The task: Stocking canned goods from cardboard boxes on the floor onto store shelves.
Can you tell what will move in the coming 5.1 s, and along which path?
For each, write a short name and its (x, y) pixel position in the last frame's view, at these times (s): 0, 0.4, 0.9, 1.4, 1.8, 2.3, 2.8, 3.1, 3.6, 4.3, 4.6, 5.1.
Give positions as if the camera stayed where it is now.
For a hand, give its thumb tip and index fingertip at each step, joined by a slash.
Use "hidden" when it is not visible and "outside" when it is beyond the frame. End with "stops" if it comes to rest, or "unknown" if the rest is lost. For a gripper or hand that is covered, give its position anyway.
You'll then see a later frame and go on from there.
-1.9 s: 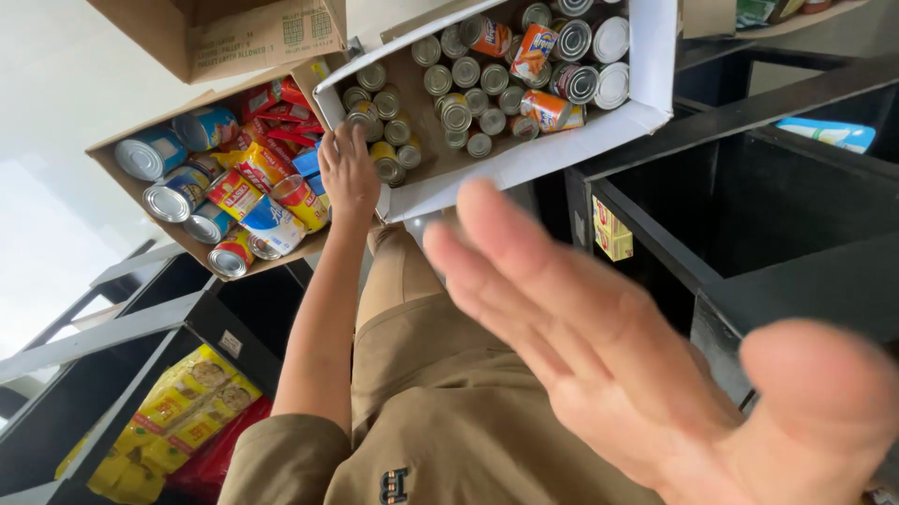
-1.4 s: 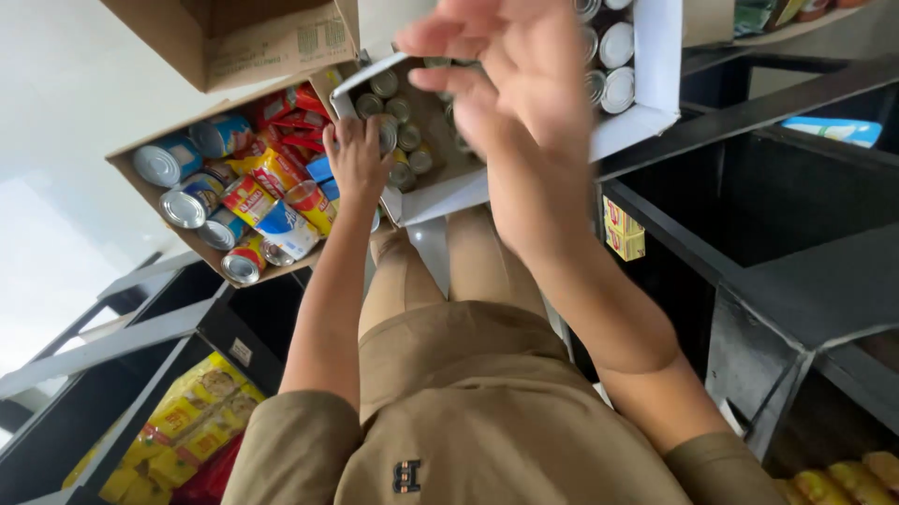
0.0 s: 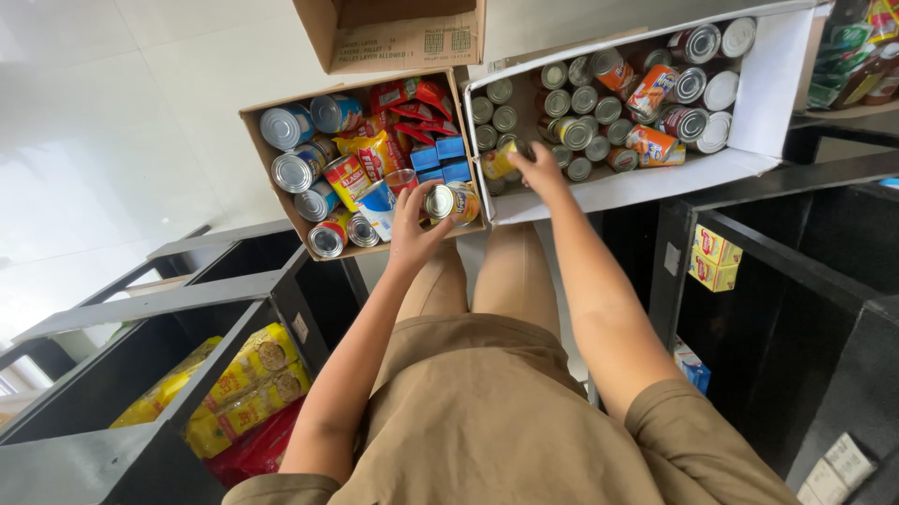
yellow Argentina can: (452, 202) (453, 207) (529, 246) (723, 452) outside outside outside outside outside hidden hidden hidden
left hand: (455, 220)/(440, 184) (462, 224)/(449, 186) (527, 240)/(528, 197) (757, 455)/(743, 440) outside outside outside outside (559, 340)/(578, 327) (565, 220)/(574, 203) (614, 146)/(616, 111) (657, 65)/(688, 35)
right hand: (507, 156)/(530, 138) (508, 186)/(512, 148) (551, 248)/(539, 229) (735, 487)/(757, 471) outside outside outside outside (612, 359)/(621, 349) (657, 237)/(664, 227) (684, 160)/(711, 132) (690, 150)/(706, 139)

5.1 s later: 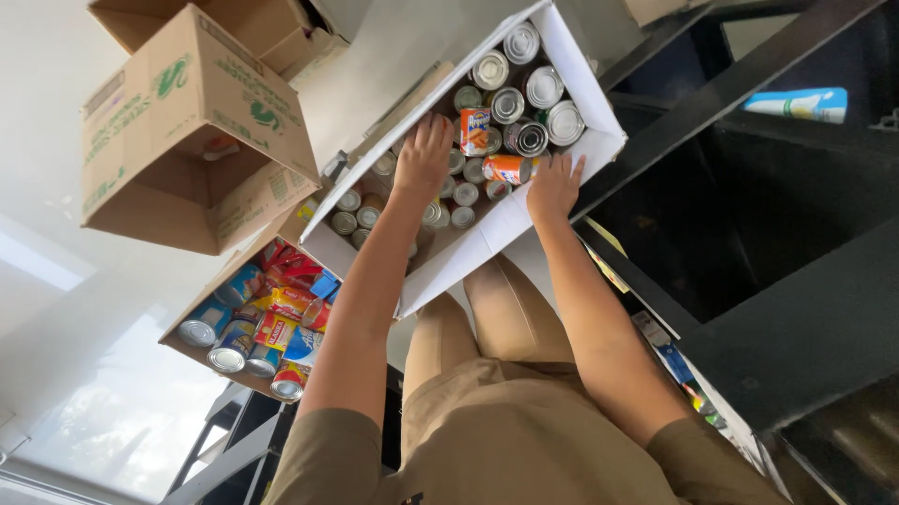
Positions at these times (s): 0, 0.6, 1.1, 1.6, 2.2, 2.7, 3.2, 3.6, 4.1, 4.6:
yellow Argentina can: hidden hidden hidden (510, 161) (480, 171) (485, 183) (481, 220) (473, 212) (469, 218) (478, 231)
orange Argentina can: (437, 135) (437, 135) (437, 135) (437, 135) (437, 135) (437, 135) (445, 133) (447, 142) (443, 159) (434, 192)
orange Argentina can: (475, 130) (475, 130) (475, 130) (475, 130) (475, 130) (475, 135) (483, 175) (485, 178) (474, 189) (488, 201)
left hand: (441, 155)/(447, 122) (496, 190)/(506, 179) (462, 211)/(477, 197) (441, 194)/(427, 163) (444, 188)/(437, 168) (443, 138)/(404, 132) (438, 146)/(415, 136) (439, 159)/(411, 136) (439, 192)/(415, 164) (437, 226)/(421, 196)
right hand: (537, 182)/(548, 163) (535, 177)/(530, 179) (506, 164)/(535, 143) (517, 183)/(524, 156) (487, 151)/(488, 141) (462, 146)/(483, 108) (472, 192)/(487, 164) (475, 191)/(495, 165) (465, 220)/(473, 178) (488, 224)/(503, 197)

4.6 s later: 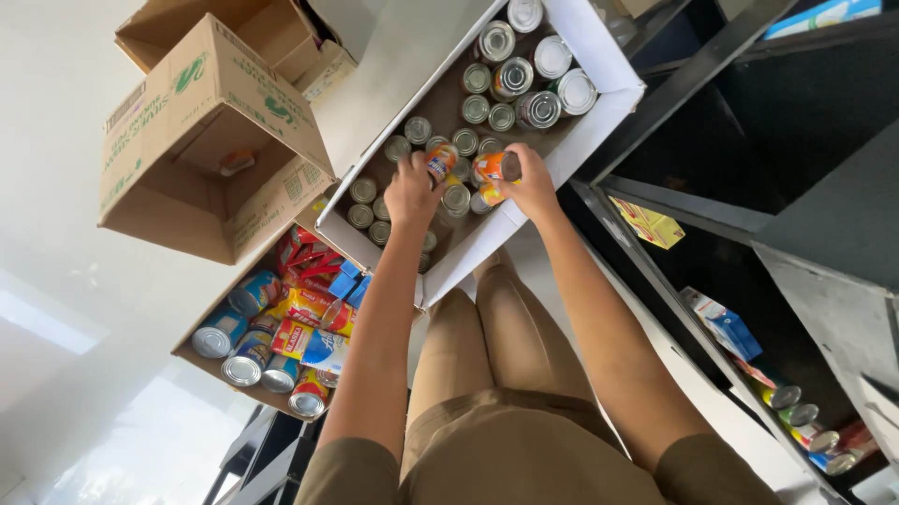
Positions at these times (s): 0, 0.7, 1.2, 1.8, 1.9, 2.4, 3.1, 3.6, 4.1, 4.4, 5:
yellow Argentina can: (489, 195) (454, 220) stops
orange Argentina can: (440, 161) (424, 224) (397, 250) (422, 318) (449, 351) (551, 440) (372, 264) hidden hidden hidden hidden
orange Argentina can: (496, 167) (449, 267) (428, 285) (430, 339) (442, 361) (503, 431) (410, 309) (363, 248) hidden hidden hidden
orange Argentina can: hidden (475, 172) (479, 179) (521, 258) (547, 289) (596, 384) (449, 258) (419, 209) (421, 242) (422, 260) (422, 260)
left hand: (445, 189)/(426, 156) (440, 240)/(409, 231) (420, 264)/(389, 251) (436, 321)/(400, 302) (452, 343)/(419, 319) (534, 420)/(522, 390) (391, 265)/(354, 247) (395, 226)/(380, 196) (377, 211)/(362, 193) (381, 209)/(370, 205) (428, 142)/(447, 111)
right hand: (498, 180)/(511, 148) (462, 200)/(479, 162) (458, 195)/(478, 173) (541, 276)/(538, 265) (567, 316)/(572, 300) (612, 439)/(624, 426) (449, 293)/(444, 275) (413, 229)/(398, 212) (408, 254)/(395, 232) (416, 250)/(414, 233) (474, 165)/(478, 147)

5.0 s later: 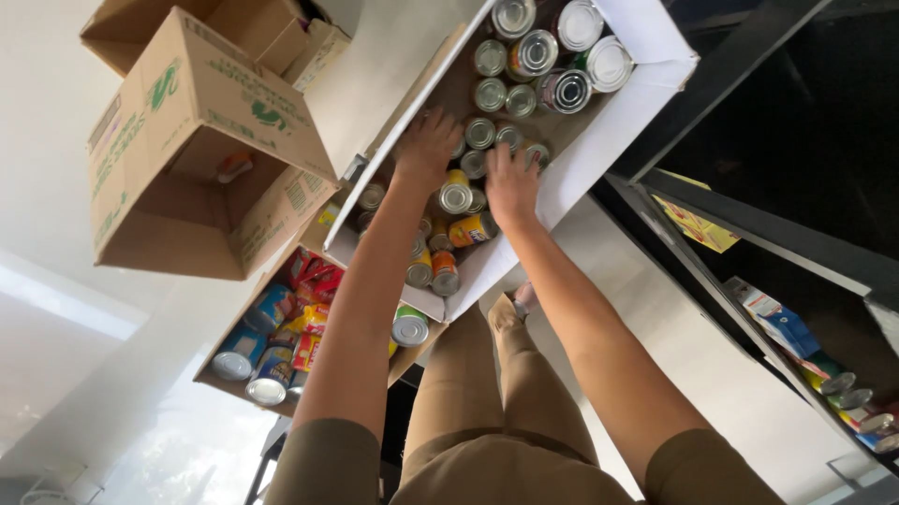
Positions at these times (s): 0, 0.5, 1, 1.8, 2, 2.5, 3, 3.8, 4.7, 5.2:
pair of teal cans: (422, 144) (433, 140) (453, 183) outside outside outside outside outside outside outside
pair of teal cans: (508, 157) (516, 160) (538, 217) outside outside outside outside outside stops
left hand: (442, 155)/(461, 119) (444, 172)/(453, 131) (465, 220)/(436, 180) outside outside outside outside outside outside outside
right hand: (494, 174)/(497, 154) (495, 179)/(497, 158) (546, 227)/(565, 204) outside outside outside outside outside outside outside

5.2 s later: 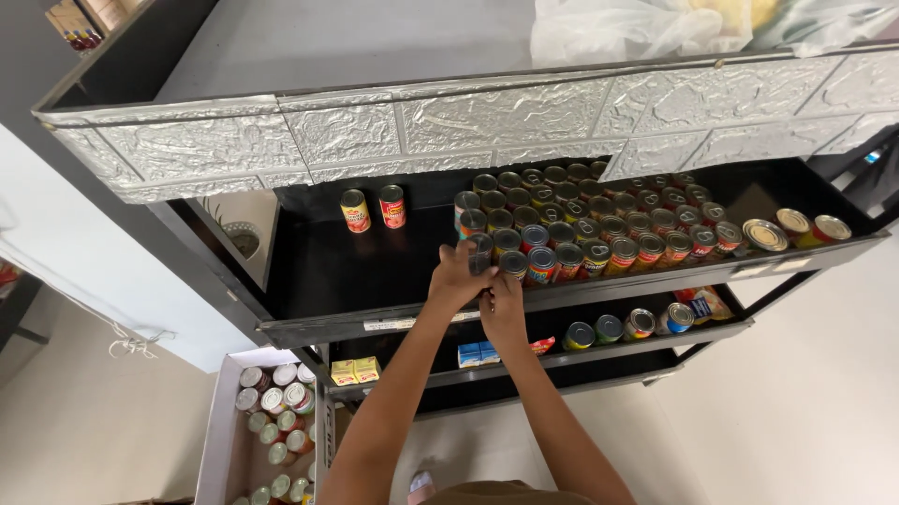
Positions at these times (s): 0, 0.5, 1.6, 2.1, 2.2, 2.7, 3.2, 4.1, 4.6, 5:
orange Argentina can: hidden hidden outside outside outside outside (226, 502) (446, 320) (473, 257) (475, 262)
pair of teal cans: (478, 254) (476, 238) (468, 233) stops
left hand: (494, 272)/(462, 244) (478, 259)/(472, 227) outside outside outside outside outside/(190, 504) (445, 320)/(431, 297) (476, 273)/(463, 238) (481, 277)/(452, 243)
right hand: (484, 298)/(486, 286) (488, 303)/(486, 283) outside (296, 491)/(291, 494) (286, 487)/(282, 487) (258, 497)/(257, 499) (220, 500)/(204, 485) (464, 333)/(456, 312) (517, 292)/(507, 276) (493, 291)/(499, 259)

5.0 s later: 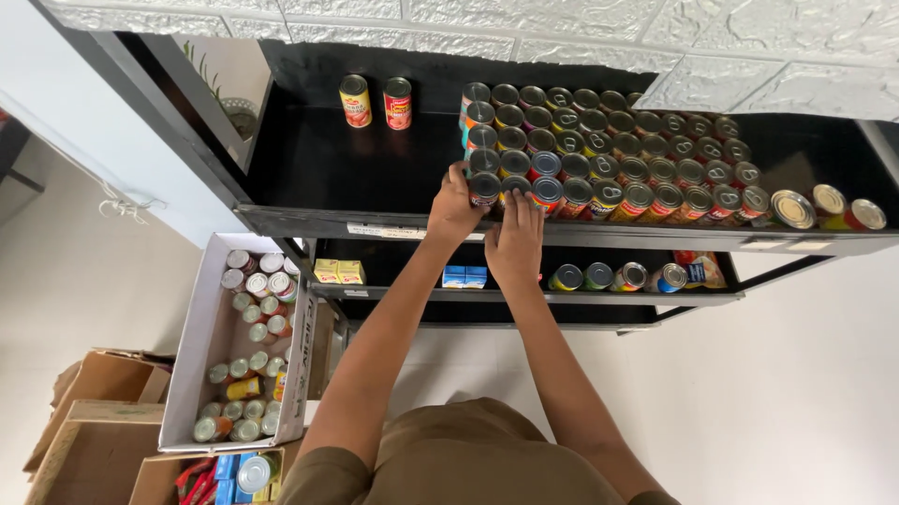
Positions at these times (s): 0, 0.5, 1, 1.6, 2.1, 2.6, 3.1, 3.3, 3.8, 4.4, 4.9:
orange Argentina can: hidden hidden hidden hidden (198, 424) (224, 382) (215, 399) (208, 417) (214, 426) (224, 430) (226, 415)
left hand: (486, 209)/(462, 164) (428, 285)/(426, 261) (285, 440)/(269, 422) (196, 431)/(187, 421) (207, 419)/(204, 415) (207, 392)/(229, 393) (204, 390)/(218, 404) (203, 403)/(208, 423) (210, 411)/(215, 418) (215, 421)/(219, 427) (218, 405)/(225, 411)
right hand: (496, 226)/(509, 192) (433, 275)/(438, 244) (302, 388)/(295, 391) (209, 400)/(203, 403) (237, 375)/(236, 378) (217, 376)/(219, 375) (67, 348)/(47, 346) outside outside (224, 314)/(221, 318) (286, 335)/(271, 314)

